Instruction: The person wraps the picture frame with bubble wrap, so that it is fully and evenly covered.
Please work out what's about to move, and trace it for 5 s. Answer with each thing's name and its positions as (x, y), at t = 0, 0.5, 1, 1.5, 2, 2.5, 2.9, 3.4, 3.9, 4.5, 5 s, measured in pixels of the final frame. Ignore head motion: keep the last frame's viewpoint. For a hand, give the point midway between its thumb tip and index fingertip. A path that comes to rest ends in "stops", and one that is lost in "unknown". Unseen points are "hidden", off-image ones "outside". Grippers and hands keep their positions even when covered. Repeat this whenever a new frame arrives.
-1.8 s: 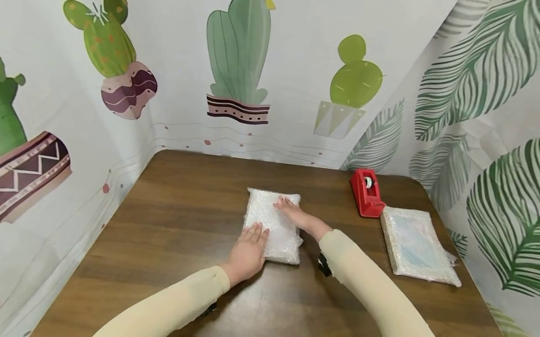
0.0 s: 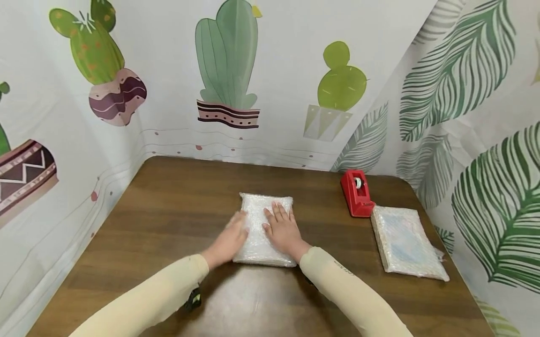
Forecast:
left hand: (249, 221) (247, 196) (253, 211) (264, 240) stops

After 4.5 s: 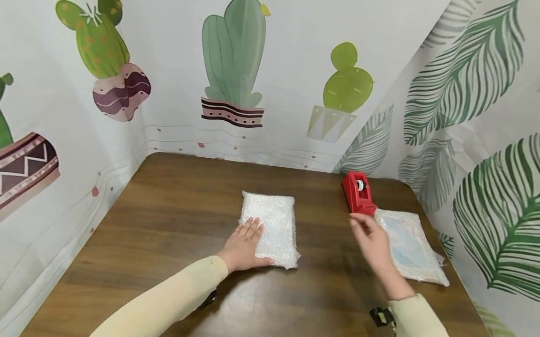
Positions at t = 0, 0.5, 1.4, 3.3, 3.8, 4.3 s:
red tape dispenser: (359, 195) (359, 195) (349, 197) stops

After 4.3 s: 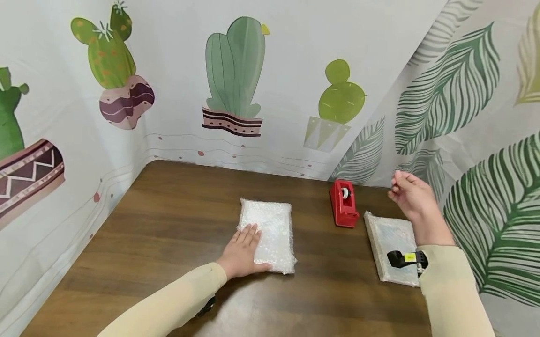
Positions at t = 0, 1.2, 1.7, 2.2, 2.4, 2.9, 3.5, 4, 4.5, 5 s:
strip of clear tape: (371, 186) (354, 243) (351, 241) (353, 246) (352, 244) (352, 242) (353, 245) (354, 245) (353, 247) (353, 252)
right hand: (394, 177) (358, 270) (357, 274) unknown

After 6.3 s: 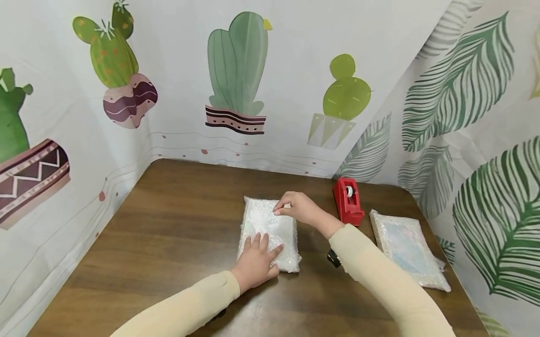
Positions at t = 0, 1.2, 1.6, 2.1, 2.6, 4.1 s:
strip of clear tape: (284, 225) (266, 229) (266, 230) (269, 229) (275, 227) (280, 225)
right hand: (276, 214) (256, 231) (254, 232) (263, 231) (283, 222) (295, 221)

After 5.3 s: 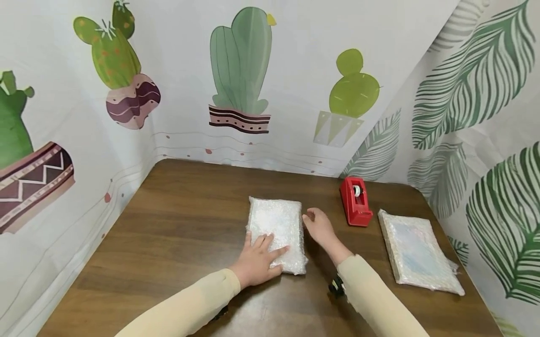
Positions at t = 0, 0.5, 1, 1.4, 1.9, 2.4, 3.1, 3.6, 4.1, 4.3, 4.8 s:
white bubble-wrapped picture frame: (276, 235) (275, 235) (274, 234) (273, 235) (282, 233) (317, 215) (350, 198) (372, 194) (403, 198) (414, 206) (431, 219)
left hand: (287, 258) (276, 247) (247, 251) (248, 254) (257, 249) (290, 233) (322, 211) (346, 207) (382, 217) (392, 224) (404, 232)

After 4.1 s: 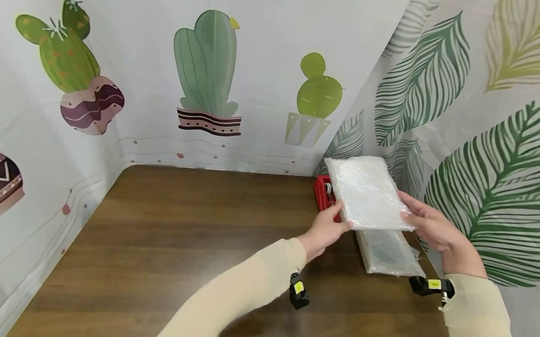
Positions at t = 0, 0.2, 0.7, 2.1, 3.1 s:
white bubble-wrapped picture frame: (368, 193) (378, 200) (392, 210) (387, 235) hidden
left hand: (349, 212) (358, 217) (370, 225) (374, 256) (281, 229)
right hand: (402, 203) (412, 209) (428, 223) (418, 247) unknown

